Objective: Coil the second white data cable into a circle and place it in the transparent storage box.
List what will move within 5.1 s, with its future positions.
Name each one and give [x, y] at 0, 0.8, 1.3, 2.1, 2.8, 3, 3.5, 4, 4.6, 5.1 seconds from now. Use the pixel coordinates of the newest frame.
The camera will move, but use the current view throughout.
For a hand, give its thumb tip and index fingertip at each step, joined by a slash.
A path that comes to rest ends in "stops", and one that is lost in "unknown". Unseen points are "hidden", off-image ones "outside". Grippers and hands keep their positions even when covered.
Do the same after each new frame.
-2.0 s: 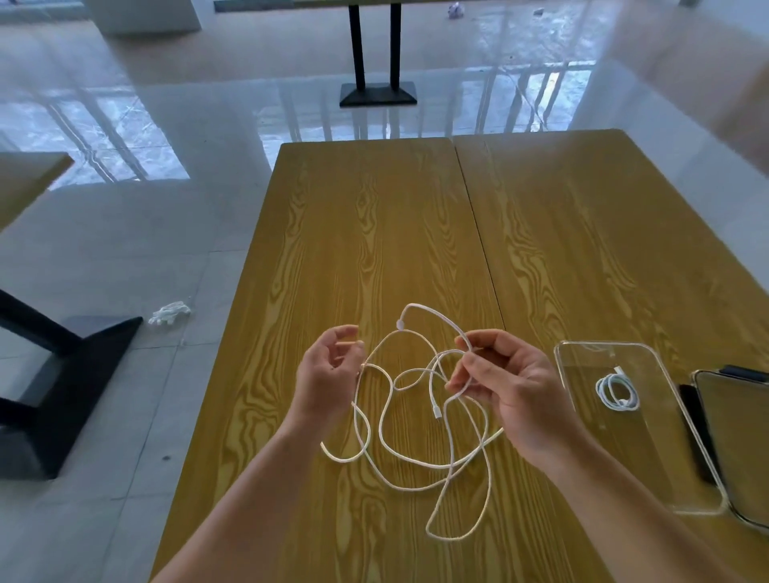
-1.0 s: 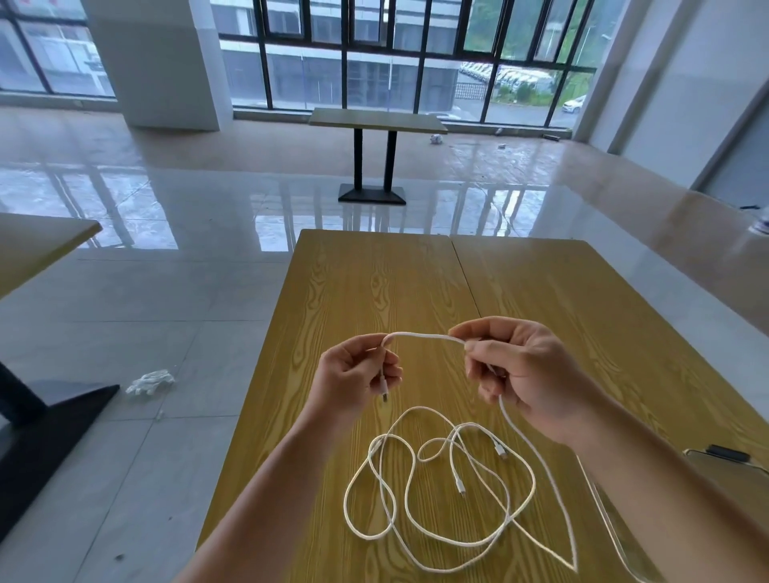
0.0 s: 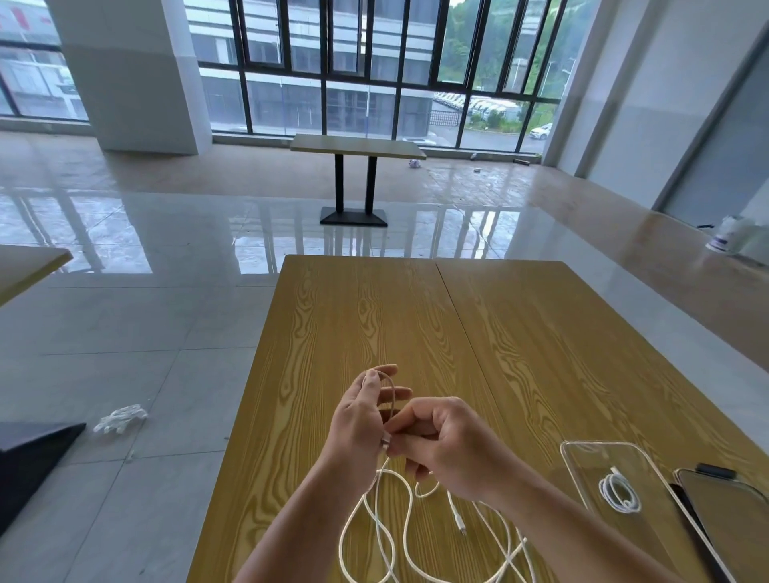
white data cable: [402, 457] [383, 463] [396, 410] [385, 462] [357, 453] [366, 456] [373, 430] [374, 428] [341, 436] [367, 445]
left hand: [371, 373]/[403, 372] [342, 345]/[373, 343] [352, 360]/[385, 372] [374, 376]/[396, 395] [321, 346]/[343, 356] [344, 362]/[369, 370] [351, 391]/[375, 400] [361, 377]/[389, 399] [320, 347]/[343, 360] [358, 376]/[373, 389]
right hand: [394, 441]/[384, 440] [404, 484]/[401, 503] [400, 415]/[387, 426] [371, 424]/[366, 432] [406, 514]/[410, 530] [426, 460]/[424, 476] [401, 418]/[396, 427] [371, 430]/[378, 435] [378, 506]/[384, 527] [411, 441]/[410, 453]

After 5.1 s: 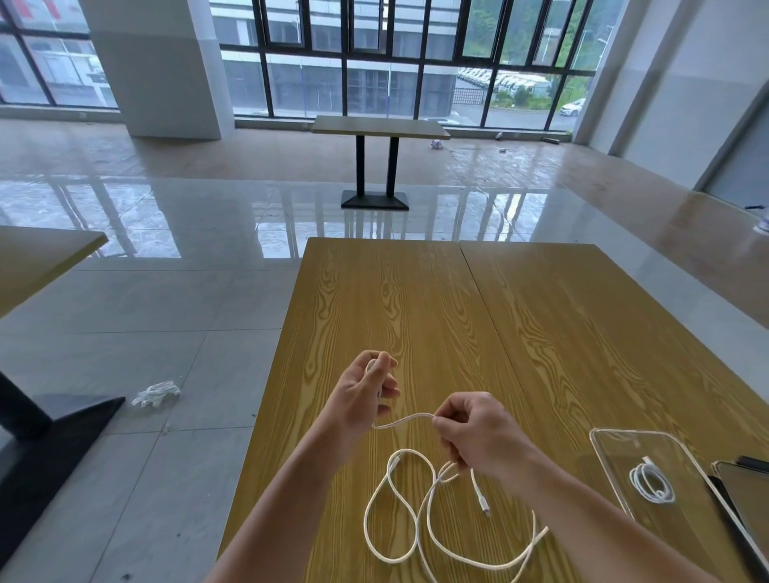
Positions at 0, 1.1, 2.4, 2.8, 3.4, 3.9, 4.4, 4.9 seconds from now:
white data cable: [394, 423] [401, 433] [373, 408] [379, 404] [378, 397] [396, 428] [347, 393] [375, 401]
left hand: [385, 355]/[400, 368] [416, 364]/[416, 392] [370, 341]/[395, 351] [379, 349]/[403, 362] [370, 349]/[387, 373] [403, 353]/[415, 386] [329, 334]/[350, 349] [376, 351]/[396, 365]
right hand: [439, 421]/[437, 433] [401, 406]/[390, 409] [438, 412]/[435, 429] [416, 393]/[408, 405] [416, 396]/[394, 390] [395, 402]/[393, 405] [391, 473]/[396, 492] [414, 398]/[415, 419]

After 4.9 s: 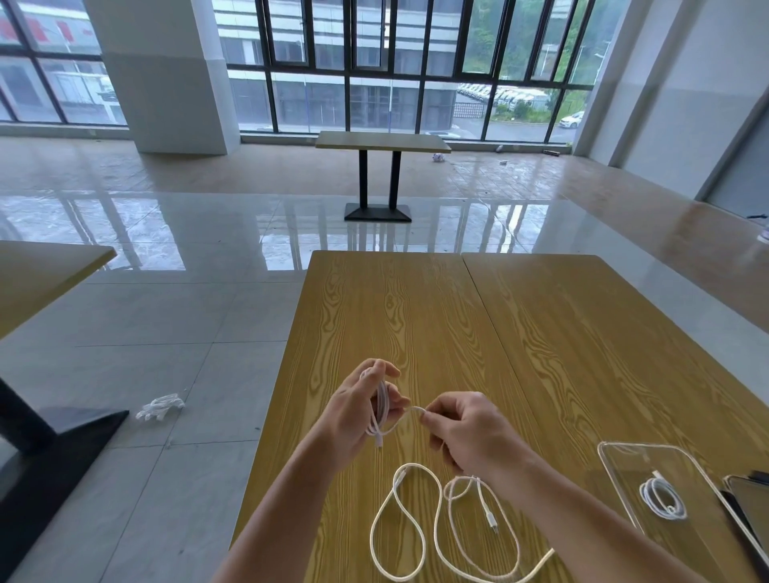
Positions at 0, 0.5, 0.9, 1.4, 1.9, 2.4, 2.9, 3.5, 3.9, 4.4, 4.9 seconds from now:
white data cable: [382, 415] [390, 416] [403, 428] [367, 407] [370, 411] [390, 418] [402, 428] [402, 418] [367, 404] [387, 403] [385, 408]
left hand: [382, 365]/[402, 379] [390, 366]/[405, 386] [403, 365]/[427, 396] [363, 360]/[372, 371] [375, 367]/[389, 373] [398, 383]/[407, 394] [411, 366]/[420, 390] [418, 367]/[425, 385] [371, 353]/[377, 362] [407, 359]/[405, 371] [393, 373]/[394, 375]
right hand: [421, 412]/[421, 433] [417, 427]/[388, 406] [403, 416]/[403, 418] [397, 473]/[392, 482] [440, 433]/[438, 449] [428, 414]/[415, 417] [403, 416]/[391, 416] [408, 427]/[396, 435] [401, 474]/[395, 481] [405, 440]/[390, 454] [401, 435]/[392, 449]

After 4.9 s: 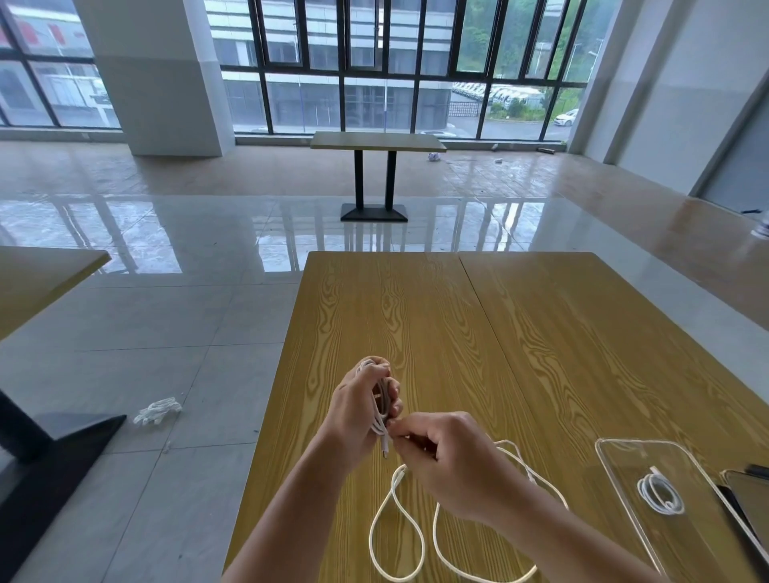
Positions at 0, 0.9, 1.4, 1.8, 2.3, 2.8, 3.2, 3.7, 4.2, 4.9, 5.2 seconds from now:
white data cable: [381, 409] [357, 394] [361, 393] [342, 384] [344, 384] [333, 379] [357, 380] [349, 365] [365, 379] [394, 393] [390, 393]
left hand: [388, 374]/[390, 375] [364, 342]/[365, 355] [368, 361]/[370, 356] [336, 344]/[346, 347] [338, 342]/[348, 346] [325, 338]/[334, 342] [350, 336]/[358, 339] [346, 316]/[352, 320] [373, 350]/[380, 353] [399, 360]/[407, 354] [378, 344]/[397, 362]
right hand: [397, 435]/[388, 449] [439, 453]/[434, 468] [427, 444]/[421, 457] [429, 479]/[425, 501] [443, 457]/[444, 470] [463, 466]/[462, 487] [408, 454]/[403, 472] [431, 445]/[430, 458] [446, 402]/[448, 411] [430, 385]/[408, 380] [430, 387]/[411, 379]

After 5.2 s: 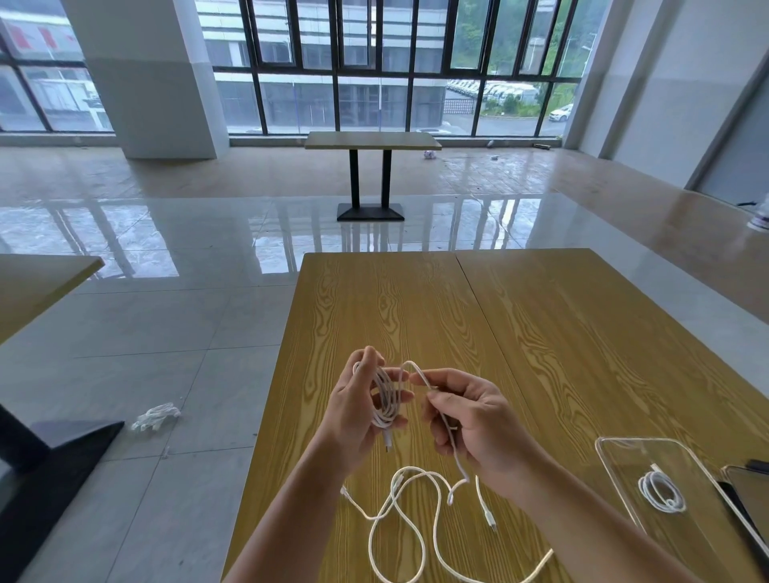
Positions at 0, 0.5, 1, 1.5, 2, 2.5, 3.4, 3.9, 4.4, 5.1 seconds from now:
white data cable: [386, 399] [393, 407] [393, 401] [354, 379] [369, 380] [380, 393] [399, 398] [399, 394] [365, 372] [382, 387]
left hand: [373, 349]/[392, 367] [386, 349]/[407, 371] [401, 360]/[405, 375] [340, 329]/[354, 338] [372, 333]/[385, 347] [387, 351]/[396, 366] [389, 347]/[412, 364] [399, 348]/[405, 368] [356, 325]/[372, 338] [387, 347]/[395, 362]
right hand: [426, 392]/[406, 385] [404, 396]/[390, 383] [393, 415]/[388, 422] [400, 490]/[388, 509] [444, 432]/[449, 457] [433, 388]/[414, 396] [401, 409]/[389, 407] [401, 409]/[399, 421] [429, 474]/[431, 500] [435, 404]/[427, 421]

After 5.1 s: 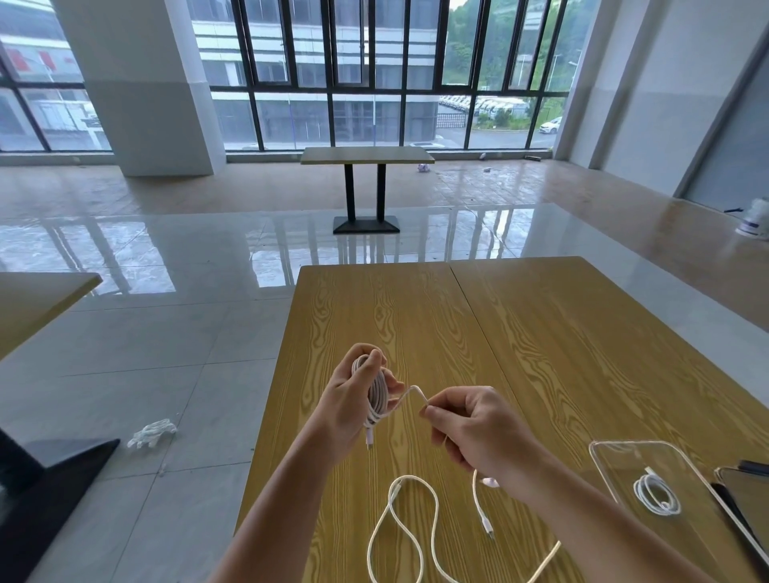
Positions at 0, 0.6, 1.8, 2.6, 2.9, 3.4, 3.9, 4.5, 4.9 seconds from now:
white data cable: [375, 393] [393, 406] [377, 399] [431, 423] [436, 428] [442, 430] [432, 431] [445, 449] [457, 449]
left hand: [380, 354]/[387, 368] [398, 353]/[408, 374] [377, 356]/[378, 362] [418, 377]/[428, 386] [434, 382]/[435, 392] [441, 388]/[447, 397] [435, 384]/[441, 394] [460, 421]/[464, 415] [461, 420]/[465, 411]
right hand: [426, 408]/[419, 424] [411, 401]/[392, 394] [438, 454]/[435, 470] [454, 437]/[455, 425] [451, 459]/[448, 448] [449, 447]/[452, 404] [433, 428]/[427, 418] [481, 388]/[479, 398] [495, 392]/[492, 398]

